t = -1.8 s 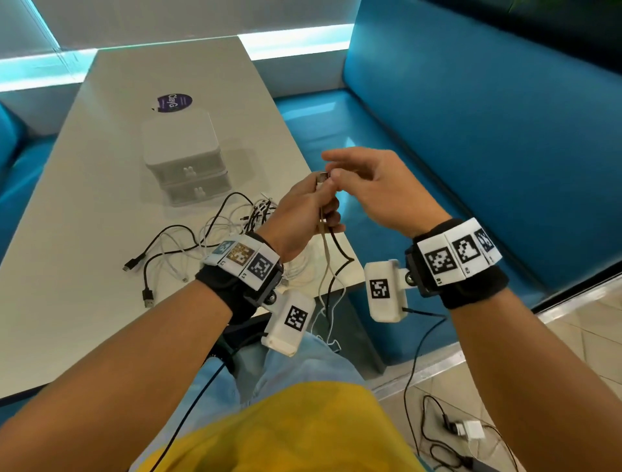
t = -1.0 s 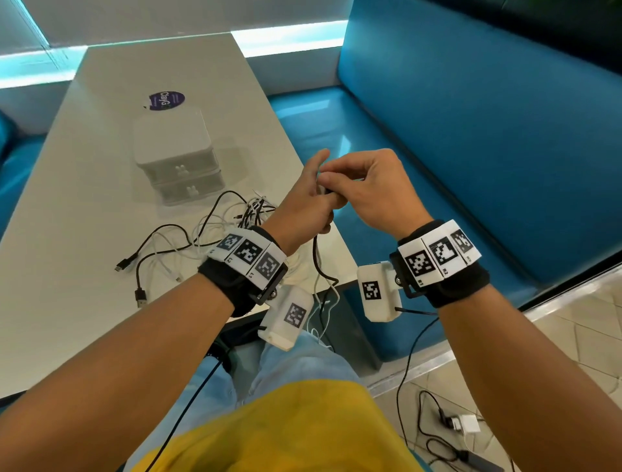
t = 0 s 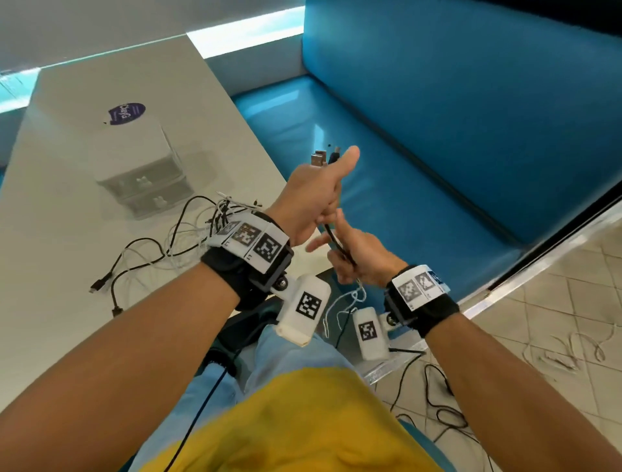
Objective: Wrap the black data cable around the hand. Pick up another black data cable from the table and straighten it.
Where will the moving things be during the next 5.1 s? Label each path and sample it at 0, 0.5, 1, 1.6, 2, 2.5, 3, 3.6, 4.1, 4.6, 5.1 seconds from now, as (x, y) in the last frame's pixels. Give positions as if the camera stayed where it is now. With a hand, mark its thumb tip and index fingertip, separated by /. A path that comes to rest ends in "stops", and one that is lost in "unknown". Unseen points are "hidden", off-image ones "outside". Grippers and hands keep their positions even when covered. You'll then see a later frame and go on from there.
bundle of black and white data cables: (330, 234) (352, 288) (349, 285) (326, 240) (228, 233) (154, 306) (100, 364) (103, 332) (64, 318) (91, 309) (98, 307)
black data cable: (160, 257) (160, 257) (160, 257) (160, 257) (160, 257) (160, 257) (121, 301) (153, 292) (106, 256) (127, 224) (122, 254)
tangle of white and black cables: (209, 224) (209, 224) (209, 224) (209, 224) (209, 224) (209, 224) (209, 224) (209, 224) (209, 224) (149, 253) (147, 263)
left hand: (356, 153)/(324, 181) (394, 238)/(395, 236) (372, 231)/(391, 230) (318, 153)/(329, 165) (136, 140)/(156, 158) (44, 225)/(67, 246) (3, 314)/(5, 332) (59, 252)/(66, 263) outside (68, 234)/(65, 224) (52, 209)/(73, 212)
right hand: (336, 206)/(312, 249) (379, 260)/(376, 276) (366, 205)/(355, 215) (332, 170)/(311, 177) (285, 245)/(296, 266) (128, 228)/(132, 237) (101, 294)/(99, 297) (74, 281)/(77, 294) (126, 269)/(135, 271) (69, 216)/(58, 217) (131, 248)/(74, 203)

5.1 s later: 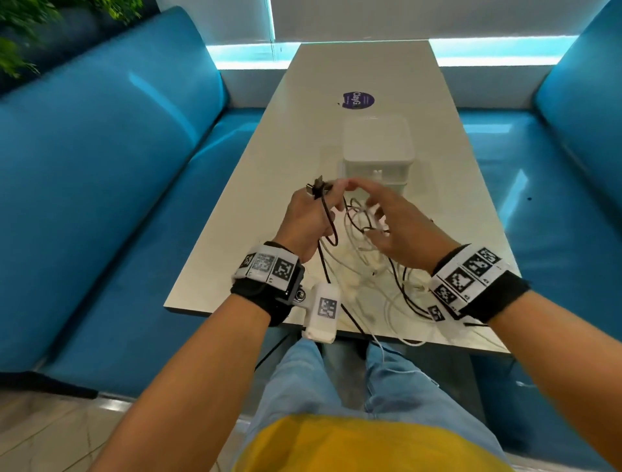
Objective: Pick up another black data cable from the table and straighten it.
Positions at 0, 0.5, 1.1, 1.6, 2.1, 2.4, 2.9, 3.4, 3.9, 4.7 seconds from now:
bundle of black and white data cables: (327, 271) (315, 255) (335, 278) (317, 271) (330, 269) (339, 268) (333, 272) (318, 271) (349, 271) (339, 282)
black data cable: (332, 226) (333, 168) (373, 185) (277, 165) (242, 148) (308, 108) (352, 289) (359, 299) (389, 313) (395, 257)
tangle of white and black cables: (384, 258) (400, 244) (399, 248) (394, 244) (395, 250) (391, 250) (386, 247) (398, 249) (413, 239) (413, 239)
left hand: (339, 179)/(351, 187) (290, 142)/(311, 139) (377, 211)/(379, 220) (306, 179)/(321, 188) (321, 164)/(338, 166) (381, 199)/(383, 188) (345, 181)/(357, 188) (295, 167)/(313, 169) (361, 175)/(378, 170) (358, 189)/(369, 198)
right hand: (364, 233)/(352, 179) (392, 184)/(387, 159) (382, 130)/(366, 130) (403, 214)/(396, 207) (373, 209)/(363, 202) (372, 166)/(367, 172) (383, 232)/(392, 235) (399, 202)/(400, 188) (360, 219)/(355, 209) (386, 212)/(379, 196)

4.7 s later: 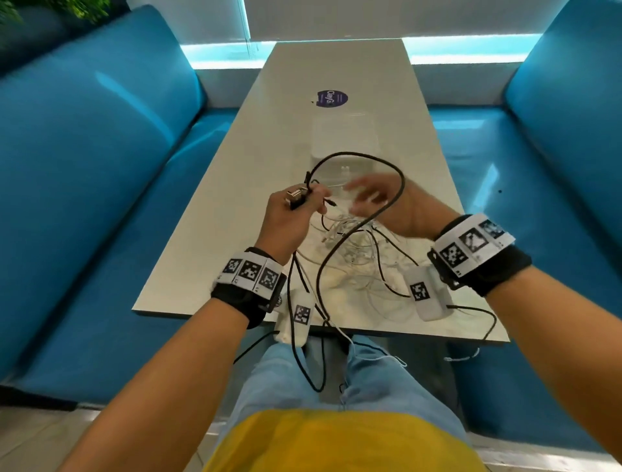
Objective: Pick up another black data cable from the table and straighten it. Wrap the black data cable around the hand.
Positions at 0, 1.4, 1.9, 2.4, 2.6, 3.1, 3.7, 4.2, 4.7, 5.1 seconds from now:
bundle of black and white data cables: (304, 277) (502, 325) (539, 361) (568, 361) (574, 362) (540, 343) (523, 355) (517, 332) (511, 311) (420, 243)
black data cable: (335, 248) (484, 425) (473, 446) hidden hidden hidden hidden hidden hidden hidden
left hand: (320, 185)/(330, 194) (614, 255)/(621, 280) outside outside outside outside (594, 318)/(603, 336) (574, 287)/(600, 294) (571, 211)/(558, 253) (386, 167)/(385, 214)
right hand: (348, 207)/(341, 192) (584, 364)/(573, 374) (514, 334)/(501, 325) (502, 337)/(523, 361) (514, 353)/(519, 369) (481, 372)/(500, 396) (611, 259)/(575, 258) (595, 211)/(535, 245) (620, 172)/(539, 170) (437, 213)/(419, 262)

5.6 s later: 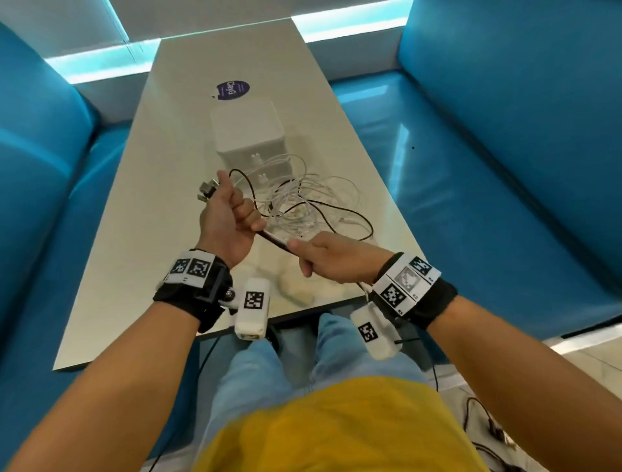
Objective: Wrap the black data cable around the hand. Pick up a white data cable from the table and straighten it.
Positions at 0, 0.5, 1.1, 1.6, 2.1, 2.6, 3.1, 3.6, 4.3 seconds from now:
bundle of black and white data cables: (275, 240) (265, 284) (253, 294) (247, 294) (263, 269) (249, 258) (251, 259) (260, 260) (239, 261)
white data cable: hidden hidden (254, 215) (242, 211) (245, 177) (244, 182) (250, 181) (247, 187) (240, 167)
left hand: (221, 168)/(228, 209) (200, 193)/(213, 220) (204, 209)/(195, 236) (206, 214)/(196, 237) (250, 184)/(253, 181) (191, 163)/(206, 174) (232, 182)/(237, 170) (255, 189)/(253, 183) (189, 166)/(190, 163)
right hand: (288, 238)/(308, 273) (285, 200)/(287, 206) (260, 223)/(248, 216) (243, 215)/(243, 214) (243, 194)/(254, 171) (281, 201)/(284, 205) (255, 189)/(250, 182) (231, 176)/(234, 162) (314, 171)/(303, 167)

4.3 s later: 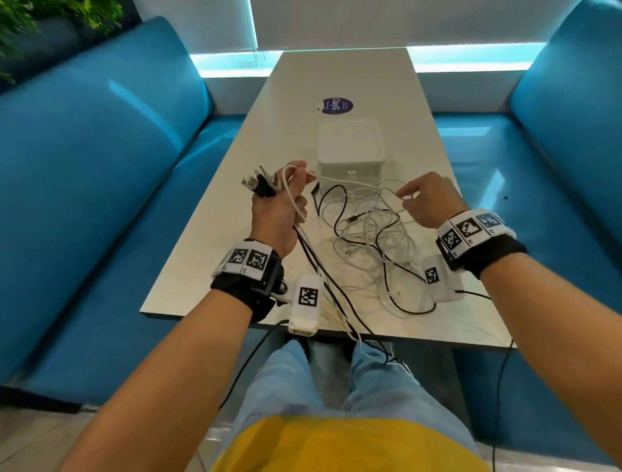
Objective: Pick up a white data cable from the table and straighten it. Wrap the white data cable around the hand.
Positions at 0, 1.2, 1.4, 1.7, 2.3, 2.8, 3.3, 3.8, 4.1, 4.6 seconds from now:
bundle of black and white data cables: (319, 268) (325, 259) (308, 250) (316, 250) (326, 261) (316, 271) (374, 275) (547, 332) (572, 339) (539, 347)
white data cable: (340, 181) (360, 154) (334, 139) (342, 149) (415, 202) (363, 229) (466, 335) (549, 402) hidden hidden
left hand: (301, 171)/(304, 168) (315, 151)/(327, 162) (277, 142)/(294, 150) (312, 147)/(321, 141) (357, 184)/(361, 187) (322, 181)/(334, 181) (425, 205)/(439, 196) outside outside outside
right hand: (407, 201)/(396, 193) (365, 217)/(369, 227) (389, 215)/(388, 216) (367, 179)/(366, 189) (357, 180)/(353, 150) (394, 201)/(400, 188) (480, 265)/(463, 268) (539, 338)/(519, 305) (510, 342)/(544, 356) (496, 380)/(513, 389)

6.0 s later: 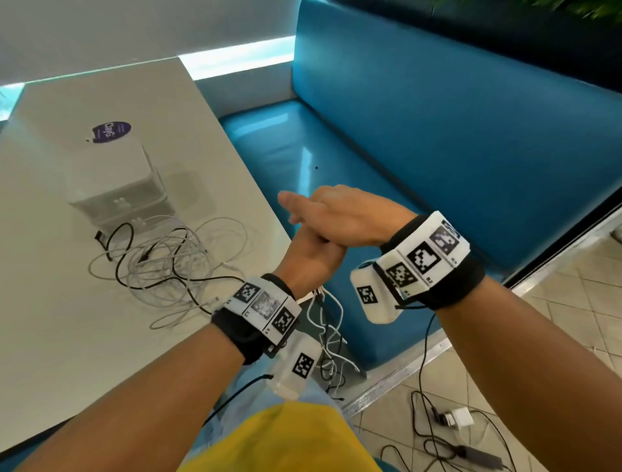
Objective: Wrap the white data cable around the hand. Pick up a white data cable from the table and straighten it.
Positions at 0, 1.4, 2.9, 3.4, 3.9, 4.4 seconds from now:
bundle of black and white data cables: (321, 302) (251, 300) (125, 346) (132, 346) (121, 338) (93, 331)
white data cable: hidden hidden (221, 265) (126, 260) (99, 271) (112, 306)
left hand: (347, 231)/(349, 222) (286, 233)/(265, 246) (87, 256)/(60, 289) (127, 268)/(136, 263) (80, 263)/(74, 266) (34, 238)/(10, 283)
right hand: (280, 191)/(297, 229) (271, 173)/(248, 197) (233, 260)/(232, 257) (98, 235)/(105, 234) (86, 285)/(92, 270) (133, 314)/(136, 309)

